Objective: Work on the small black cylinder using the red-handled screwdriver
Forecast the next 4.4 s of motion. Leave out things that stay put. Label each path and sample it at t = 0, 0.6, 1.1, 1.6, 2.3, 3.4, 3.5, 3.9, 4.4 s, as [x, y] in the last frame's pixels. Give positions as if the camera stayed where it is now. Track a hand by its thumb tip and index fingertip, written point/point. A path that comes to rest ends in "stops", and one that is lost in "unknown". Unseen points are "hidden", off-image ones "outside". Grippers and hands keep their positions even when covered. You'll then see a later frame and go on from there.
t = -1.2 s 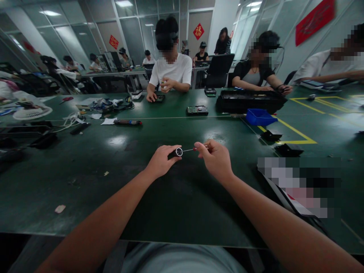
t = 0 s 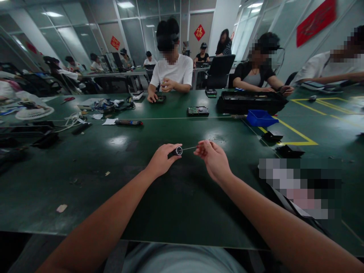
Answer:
right hand: [203, 139]/[199, 144] [203, 140]/[200, 143] [196, 145]/[198, 151] [198, 147]/[194, 147] [206, 137]/[203, 144] [194, 145]/[196, 152] [195, 147]/[194, 150] [195, 147]/[193, 152] [196, 148]/[194, 148]

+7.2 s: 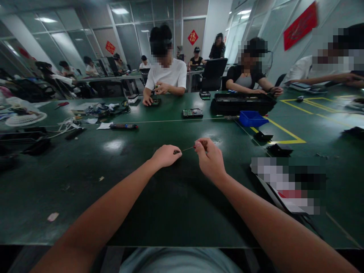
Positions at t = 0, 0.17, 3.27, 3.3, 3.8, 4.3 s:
left hand: [182, 154]/[181, 155] [169, 145]/[171, 147] unknown

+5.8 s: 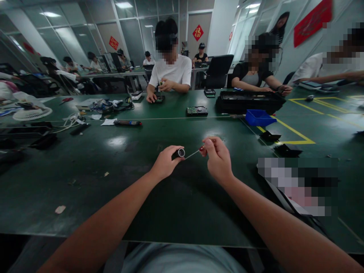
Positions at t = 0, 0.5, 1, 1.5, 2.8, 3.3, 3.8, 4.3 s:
right hand: [207, 140]/[202, 143] [203, 141]/[200, 143] [195, 145]/[202, 154] [194, 146]/[195, 147] [207, 135]/[203, 143] [204, 138]/[201, 142] [196, 143]/[200, 152] [198, 145]/[194, 148]

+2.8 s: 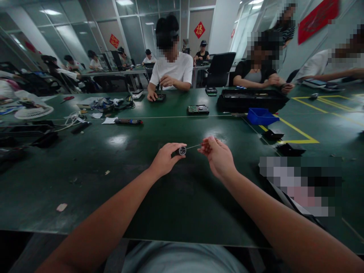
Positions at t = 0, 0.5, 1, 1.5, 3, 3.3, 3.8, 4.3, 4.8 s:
small black cylinder with silver rim: [179, 152] [179, 152] [179, 153] [178, 152] [178, 152] [178, 153] [176, 149] [173, 151] [180, 160]
left hand: [183, 156]/[187, 146] [184, 156]/[185, 145] [184, 157]/[185, 146] [184, 157]/[185, 146] [182, 155]/[185, 146] [182, 157]/[185, 147] [180, 153]/[180, 145] [182, 151]/[179, 150] [186, 164]/[184, 158]
right hand: [208, 134]/[204, 142] [205, 137]/[202, 140] [197, 142]/[201, 151] [199, 143]/[195, 147] [208, 136]/[203, 140] [201, 141]/[198, 145] stops

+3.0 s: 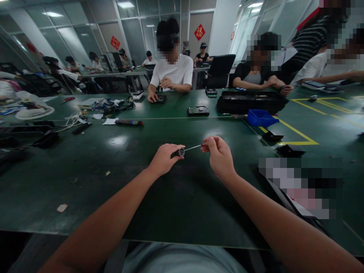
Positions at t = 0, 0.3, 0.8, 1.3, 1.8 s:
small black cylinder with silver rim: [178, 153] [179, 154] [176, 150] [174, 152] [181, 161]
left hand: [182, 156]/[185, 147] [183, 158]/[185, 148] [181, 154]/[181, 146] [183, 152]/[180, 151] [187, 165]/[184, 159]
right hand: [208, 137]/[204, 142] [201, 142]/[199, 146] stops

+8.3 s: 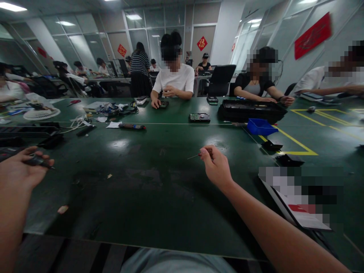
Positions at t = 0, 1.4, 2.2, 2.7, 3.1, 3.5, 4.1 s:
small black cylinder with silver rim: [38, 161] [182, 158] stops
left hand: [40, 151]/[42, 150] [185, 161]/[188, 153] [187, 164]/[189, 154] stops
right hand: [202, 149]/[200, 152] [208, 146]/[206, 152] [202, 151]/[206, 159] [205, 154]/[201, 156] [208, 152]/[202, 154] [211, 147]/[206, 150] [211, 148]/[207, 150]

